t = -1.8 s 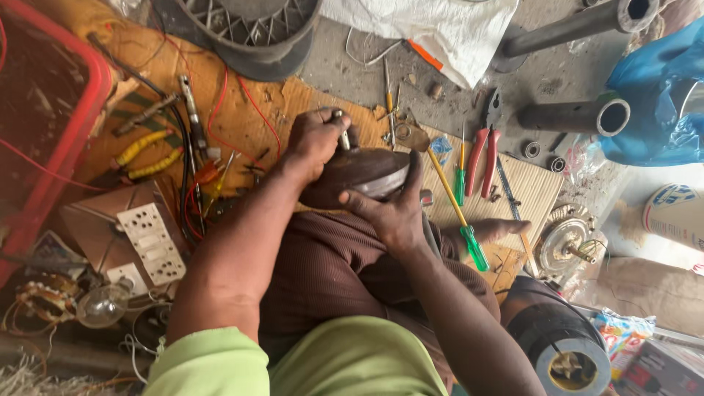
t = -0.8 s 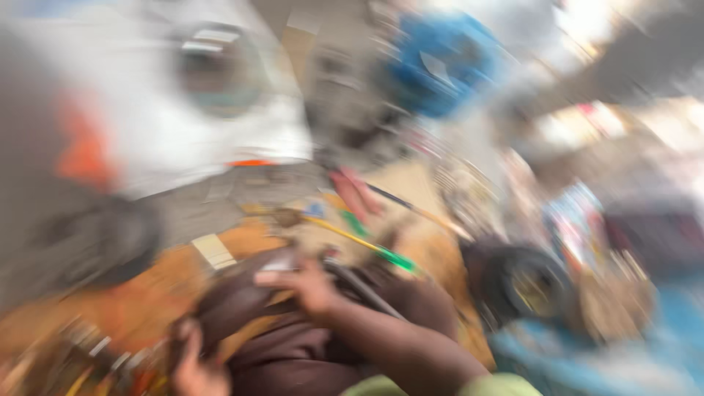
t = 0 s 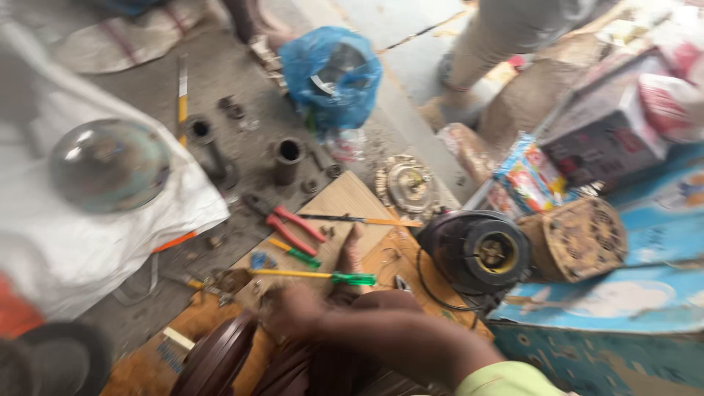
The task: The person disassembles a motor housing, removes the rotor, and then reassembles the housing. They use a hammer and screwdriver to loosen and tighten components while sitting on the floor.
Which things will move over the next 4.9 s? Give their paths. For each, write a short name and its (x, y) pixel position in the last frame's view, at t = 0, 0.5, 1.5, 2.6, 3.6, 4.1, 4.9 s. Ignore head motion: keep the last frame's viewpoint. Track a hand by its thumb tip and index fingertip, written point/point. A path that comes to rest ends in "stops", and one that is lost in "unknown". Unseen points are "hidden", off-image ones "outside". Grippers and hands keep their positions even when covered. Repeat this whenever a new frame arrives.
brown motor housing half with copper windings and shaft: (211, 352) (198, 354) (202, 371) (201, 360) (192, 363) stops
brown motor housing cover with rotor ring: (229, 363) (216, 362) (219, 377) (219, 367) (215, 360) stops
long screwdriver with green handle and yellow shaft: (308, 275) (298, 276) (318, 258) (260, 303) (254, 288) outside (346, 155)
left hand: (201, 353)/(184, 346) (225, 362)/(189, 345) (235, 376)/(200, 369) (234, 368)/(201, 359) (211, 341)/(208, 325) (217, 345)/(199, 326) (225, 360)/(196, 337)
right hand: (257, 316)/(270, 292) (345, 288)/(339, 268) (394, 207)/(375, 181) (327, 245)/(310, 188) (210, 321)/(187, 299) (261, 231)/(260, 249) (433, 121)/(430, 127)

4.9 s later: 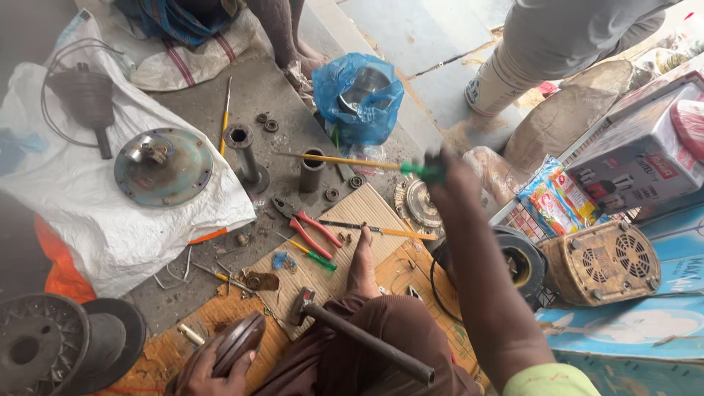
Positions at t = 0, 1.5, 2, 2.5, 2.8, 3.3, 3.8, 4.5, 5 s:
brown motor housing half with copper windings and shaft: (220, 349) outside outside (189, 378) (217, 358) (200, 355) (188, 355) outside (150, 386)
brown motor housing cover with rotor ring: (239, 353) (277, 380) (272, 378) (276, 368) (257, 382) (242, 373) (244, 366) (261, 364) (255, 361)
long screwdriver with green handle and yellow shaft: (368, 164) (357, 231) stops
left hand: (249, 354)/(225, 330) (274, 377)/(210, 388) (278, 370)/(210, 393) (232, 380)/(222, 371) (211, 371)/(219, 356) (203, 353)/(200, 344) (216, 394)/(210, 381) (218, 388)/(208, 389) (219, 382)/(217, 378)
right hand: (451, 137)/(448, 143) (235, 324)/(239, 322) (269, 298)/(278, 288) (289, 324)/(294, 311) (257, 347)/(264, 322) (239, 329)/(256, 308) (255, 312)/(259, 309) (279, 308)/(262, 314) (265, 320)/(267, 308)

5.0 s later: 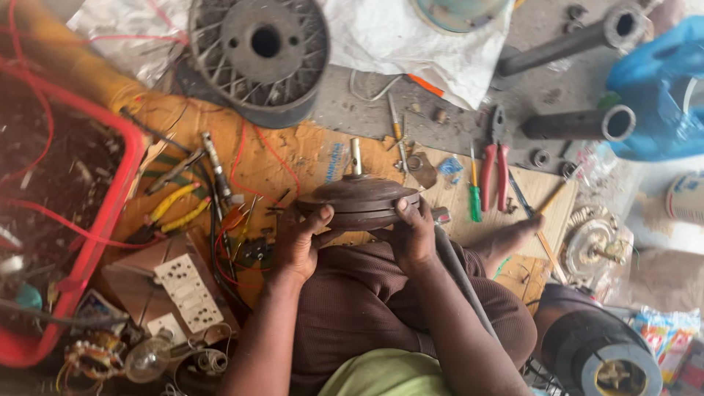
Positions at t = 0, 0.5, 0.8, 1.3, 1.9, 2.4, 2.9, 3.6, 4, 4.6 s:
brown motor housing half with copper windings and shaft: (357, 196) (419, 210) (425, 209) (400, 202) (394, 196) (359, 189) (368, 151) stops
brown motor housing cover with rotor ring: (359, 219) (347, 223) (352, 215) (335, 215) (353, 225) (359, 212) (373, 211) (364, 234) (374, 235) (371, 240)
left hand: (326, 207)/(318, 198) (369, 167)/(364, 160) (384, 153)/(377, 146) (341, 161)/(339, 153) (310, 212)/(305, 185) (330, 205)/(319, 189) (336, 207)/(319, 179) (340, 241)/(318, 203) (342, 265)/(337, 222) (342, 260)/(327, 217)
right hand: (402, 204)/(395, 189) (396, 184)/(394, 175) (399, 180)/(388, 174) (384, 187)/(385, 183) (397, 210)/(403, 181) (422, 201)/(391, 186) (423, 191)/(389, 182) (401, 231)/(392, 209) (417, 250)/(414, 198) (416, 248)/(401, 200)

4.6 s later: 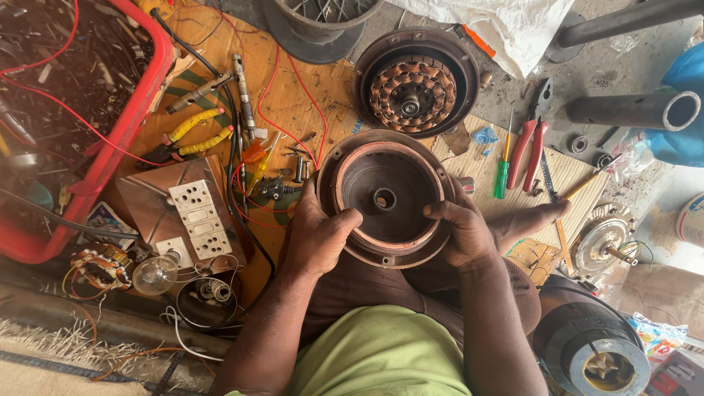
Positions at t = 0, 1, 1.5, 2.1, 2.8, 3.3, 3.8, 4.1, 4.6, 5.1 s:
brown motor housing half with copper windings and shaft: (416, 87) (438, 70) (483, 106) (444, 126) (415, 119) (422, 114) (401, 115) (410, 104) (423, 131) (407, 153)
brown motor housing cover with rotor ring: (385, 199) (537, 209) (519, 202) (520, 188) (524, 188) (523, 190) (522, 193) (522, 204) (609, 236) (527, 227)
left hand: (354, 213)/(345, 169) (426, 29)/outside (429, 99)/(411, 99) (397, 95)/(385, 104) (362, 92)/(350, 102) (364, 91)/(345, 106) (325, 105)/(341, 126) (378, 93)/(407, 115) (357, 99)/(393, 108) (350, 132)/(385, 131)
right hand: (430, 214)/(422, 165) (547, 234)/(565, 218) (527, 229)/(530, 227) (527, 221)/(524, 219) (533, 225)/(528, 220) (534, 227)/(530, 222) (533, 226)/(530, 227) (529, 233)/(533, 226) (623, 250)/(649, 229) (528, 212)/(529, 183)

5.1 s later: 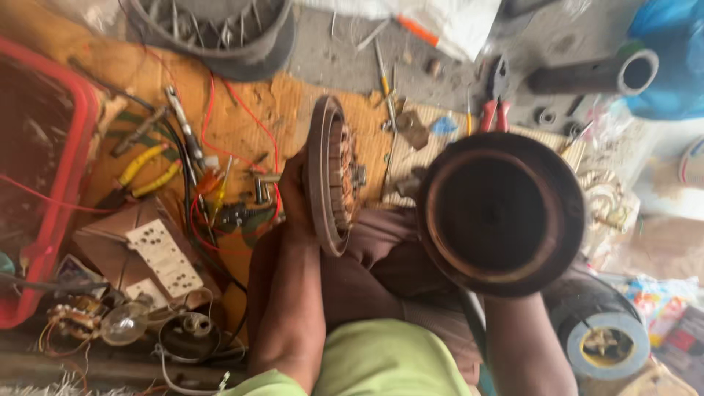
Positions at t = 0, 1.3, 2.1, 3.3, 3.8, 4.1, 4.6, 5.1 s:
brown motor housing half with copper windings and shaft: (333, 175) (387, 184) (397, 186) (341, 163) (353, 143) (352, 143) (342, 169) (348, 170)
brown motor housing cover with rotor ring: (499, 215) (430, 188) (440, 187) (393, 165) hidden hidden hidden hidden
left hand: (302, 146)/(337, 139) (351, 156)/(366, 136) (359, 158)/(381, 154) (326, 143)/(327, 166) (367, 150)/(297, 152) (309, 110)/(291, 101) (293, 146)/(295, 142) (302, 142)/(306, 142)
right hand: (498, 200)/(497, 169) (433, 148)/(411, 133) (452, 143)/(416, 134) (328, 126)/(315, 120) (412, 108)/(384, 109) (412, 106)/(387, 106) (379, 123)/(390, 145) (390, 128)/(394, 157)

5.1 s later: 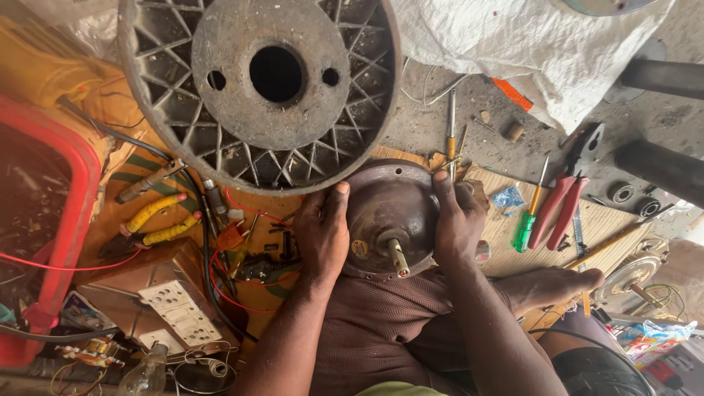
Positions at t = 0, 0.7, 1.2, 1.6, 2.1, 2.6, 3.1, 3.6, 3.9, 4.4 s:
brown motor housing half with copper windings and shaft: (388, 219) (396, 225) (425, 242) (403, 223) (388, 200) (428, 191) (449, 185) (457, 194) (464, 192) (391, 182)
brown motor housing cover with rotor ring: hidden hidden hidden hidden hidden (401, 154) (431, 161) (445, 179) (454, 175) hidden
hammer with long metal handle: (482, 252) (482, 252) (482, 252) (482, 252) (482, 252) (482, 252) (489, 330) (492, 338) (489, 331) (487, 314)
left hand: (342, 187)/(344, 179) (339, 212)/(338, 210) (355, 230)/(352, 227) (356, 216)/(350, 216) (377, 164)/(342, 144) (440, 186)/(381, 152) (455, 201)/(410, 167) (471, 222)/(428, 187) (467, 222)/(436, 175) (389, 170)/(341, 147)
right hand: (443, 177)/(440, 203) (457, 184)/(445, 191) (458, 216)/(447, 227) (436, 177)/(439, 176) (451, 144)/(447, 161) (467, 233)/(476, 219) (485, 231)/(476, 231) (486, 237)/(486, 229) (475, 232)/(478, 219) (445, 235)/(476, 209)

